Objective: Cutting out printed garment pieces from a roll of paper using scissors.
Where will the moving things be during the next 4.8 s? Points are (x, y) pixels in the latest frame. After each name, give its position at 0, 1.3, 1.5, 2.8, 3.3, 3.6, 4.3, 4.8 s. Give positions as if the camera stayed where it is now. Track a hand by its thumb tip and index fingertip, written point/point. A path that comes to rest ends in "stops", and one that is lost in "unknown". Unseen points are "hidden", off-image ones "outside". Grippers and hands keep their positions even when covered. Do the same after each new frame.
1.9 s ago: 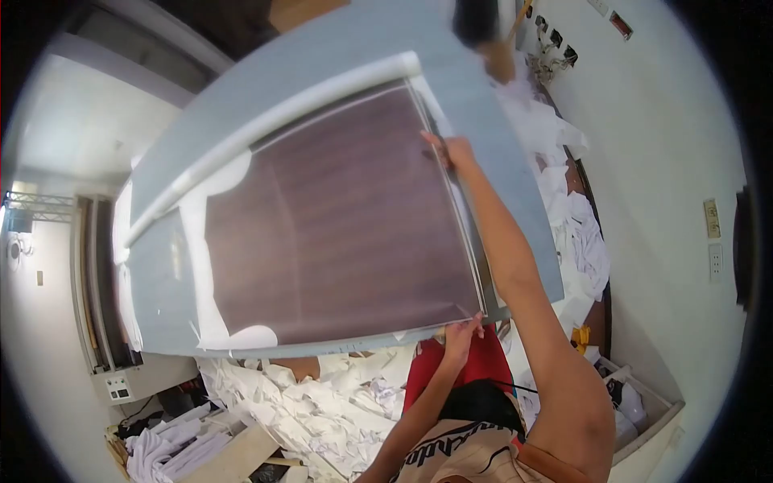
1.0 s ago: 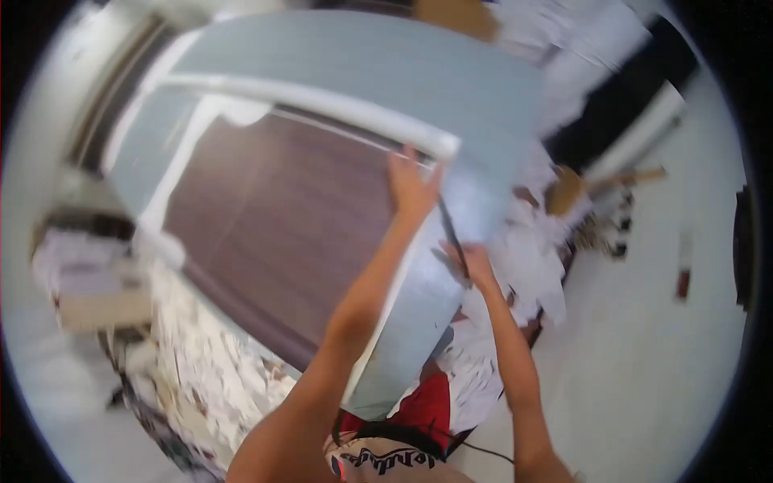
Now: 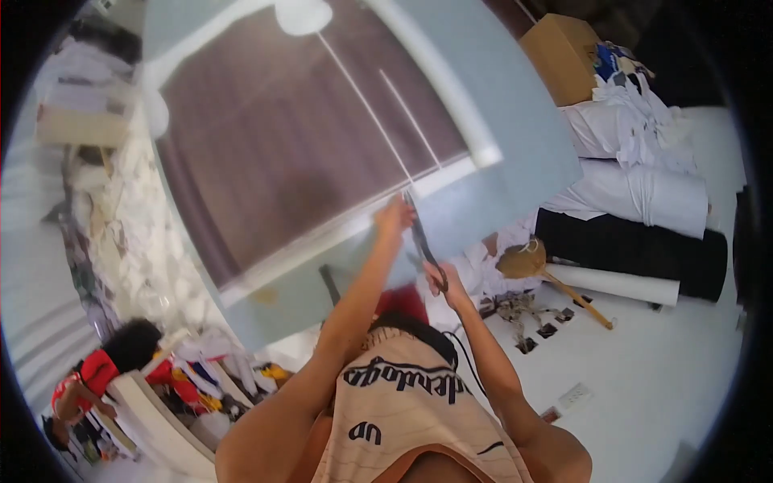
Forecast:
large black scissors: (423, 245) (421, 186) (411, 168) (339, 52) (309, 7) outside (408, 22) (451, 138)
brown printed garment panel: (275, 145) (295, 143) (286, 134) (274, 109) (261, 98) (253, 94) (256, 106) (202, 174)
left hand: (399, 193)/(405, 203) (404, 185)/(405, 196) (405, 187)/(407, 194) (399, 180)/(404, 191) (400, 184)/(405, 196) (402, 181)/(408, 192) (363, 194)/(373, 210) (268, 259)/(275, 260)
right hand: (425, 263)/(432, 278) (418, 203)/(430, 214) (411, 185)/(425, 198) (340, 60)/(341, 67) (310, 14)/(319, 18) outside (401, 38)/(423, 44) (440, 167)/(461, 165)

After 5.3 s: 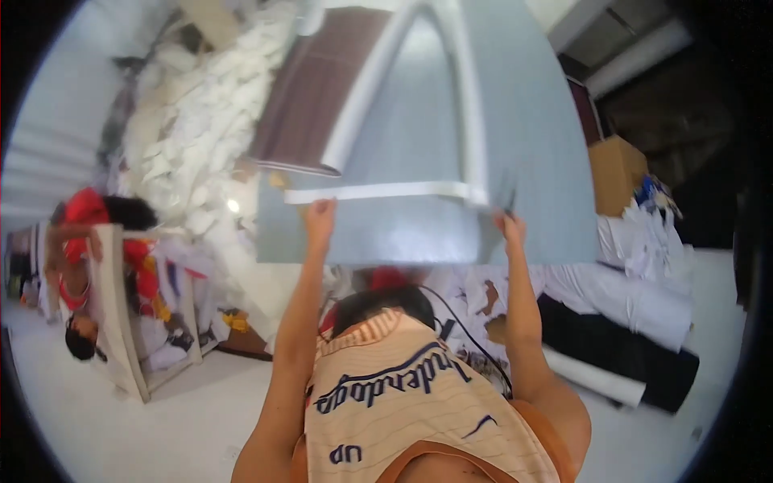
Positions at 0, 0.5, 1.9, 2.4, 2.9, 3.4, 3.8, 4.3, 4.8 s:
large black scissors: (508, 202) (480, 218) (198, 222) (123, 257) (162, 241) (276, 236) (323, 220) (315, 236) (261, 253)
roll of printed paper: (466, 85) (466, 85) (466, 85) (466, 85) (466, 85) (466, 85) (459, 109) (441, 85) (369, 19)
brown printed garment panel: (320, 94) (298, 68) (82, 263) (85, 355) (61, 352) (79, 338) (93, 328) stops
left hand: (335, 199)/(330, 202) (232, 169)/(221, 164) (46, 312)/(48, 312) (64, 435)/(64, 436) (90, 341)/(81, 345) (285, 226)/(292, 227) (337, 214)/(334, 214) (325, 234)/(321, 231) (276, 258)/(276, 255)
right hand: (503, 213)/(499, 213) (467, 244)/(471, 241) (179, 223)/(176, 224) (126, 274)/(129, 273) (168, 261)/(175, 259) (278, 275)/(284, 267) (472, 210)/(485, 196) (446, 185)/(453, 164) (260, 57)/(278, 33)

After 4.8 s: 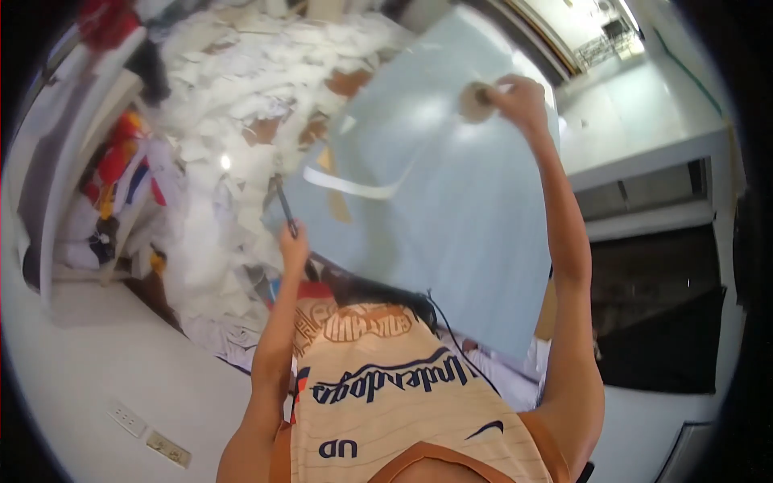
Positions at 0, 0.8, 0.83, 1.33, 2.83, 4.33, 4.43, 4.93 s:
large black scissors: (287, 213) (173, 220) (174, 218) (172, 209) (203, 180) (237, 154) (218, 143) (188, 85)
roll of printed paper: (478, 101) outside outside outside (466, 66) (483, 180) (462, 167) (429, 125)
left hand: (301, 225)/(298, 223) (185, 219)/(184, 221) (181, 216)/(181, 217) (177, 205)/(176, 209) (212, 179)/(211, 181) (246, 156)/(244, 157) (230, 141)/(227, 144) (193, 89)/(191, 91)
right hand: (488, 91)/(497, 87) outside outside outside (426, 120)/(433, 111) (417, 229)/(436, 225) (367, 207)/(383, 200) (378, 167)/(399, 175)

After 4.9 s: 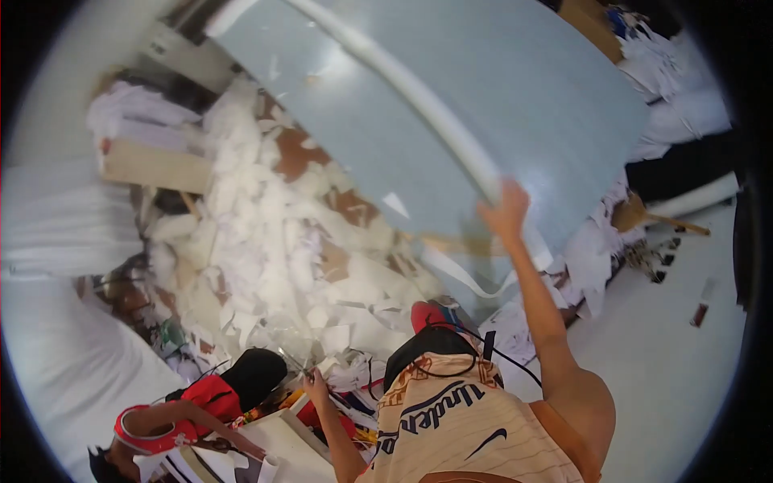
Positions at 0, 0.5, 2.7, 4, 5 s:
large black scissors: (307, 373) (261, 241) hidden (285, 94) (268, 106)
roll of printed paper: (432, 111) (352, 97) (336, 60) (395, 135) (410, 161)
left hand: (314, 368)/(314, 369) (269, 232)/(272, 232) (305, 119)/(303, 117) (297, 88)/(287, 92) (260, 101)/(255, 109)
right hand: (483, 200)/(500, 182) (406, 201)/(416, 177) (371, 119)/(393, 103) (467, 248)/(482, 264) (473, 268)/(489, 281)

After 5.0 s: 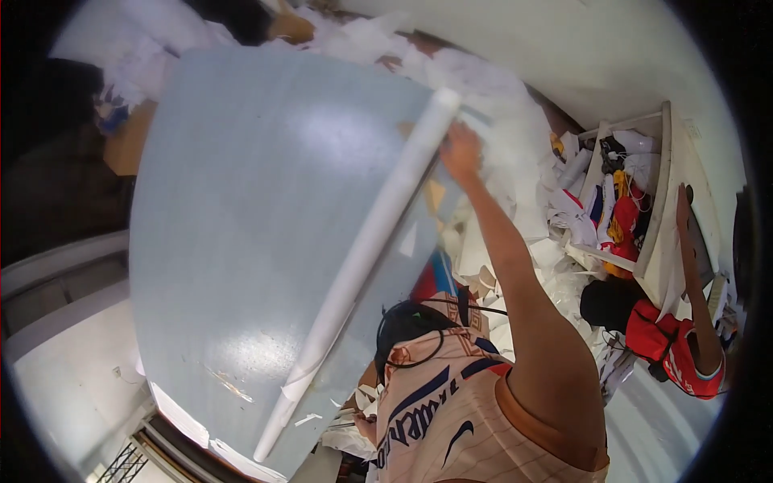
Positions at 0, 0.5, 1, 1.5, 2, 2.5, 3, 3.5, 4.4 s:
large black scissors: (353, 414) (346, 403) (343, 406) (332, 369) (450, 157) (449, 144) (450, 146) (454, 136) (523, 149)
roll of printed paper: (366, 254) (371, 243) (371, 244) (375, 240) (408, 187) (418, 163) (418, 158) (417, 165) (423, 164)
left hand: (350, 424)/(360, 425) (336, 394)/(347, 398) (327, 399)/(338, 400) (341, 365)/(336, 366) (456, 157)/(446, 149) (458, 142)/(447, 134) (453, 143)/(444, 134) (456, 133)/(446, 126) (449, 127)/(433, 97)
right hand: (444, 146)/(450, 124) (451, 135)/(453, 121) (448, 134)/(450, 118) (451, 135)/(454, 123) (457, 203)/(450, 200) (446, 184)/(438, 177) (449, 167)/(441, 178) (456, 151)/(448, 166) (514, 152)/(514, 168)

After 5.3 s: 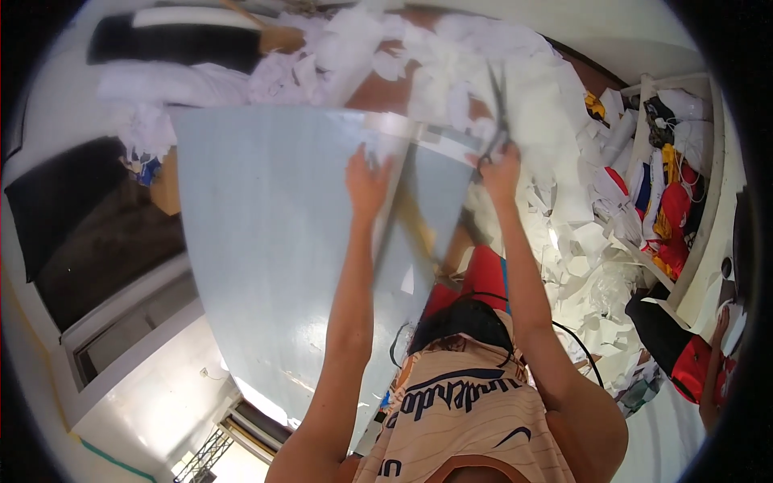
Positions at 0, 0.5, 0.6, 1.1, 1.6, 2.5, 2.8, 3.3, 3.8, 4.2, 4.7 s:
large black scissors: (500, 124) (624, 214) (624, 228) (439, 102) (496, 105) (381, 206) (403, 159) (428, 155) (324, 324) (329, 361) (314, 345)
roll of printed paper: (372, 229) (343, 265) (340, 263) (332, 293) (336, 319) (339, 322) (340, 317) (342, 330) (328, 382) (323, 389) (312, 358)
left hand: (391, 162)/(361, 142) (400, 172)/(374, 142) (423, 163)/(406, 130) (362, 252)/(336, 240) (357, 316)/(350, 318) (355, 372)/(343, 380) (359, 376)/(344, 383) (347, 377)/(339, 381) (348, 391)/(343, 402) (344, 396)/(338, 407) (356, 392)/(347, 405)
right hand: (474, 149)/(497, 153) (605, 234)/(616, 235) (611, 237)/(622, 241) (431, 134)/(450, 122) (482, 140)/(506, 138) (400, 230)/(401, 222) (403, 184)/(422, 181) (419, 169)/(433, 163) (341, 336)/(342, 329) (345, 371)/(341, 363) (325, 356)/(327, 347)

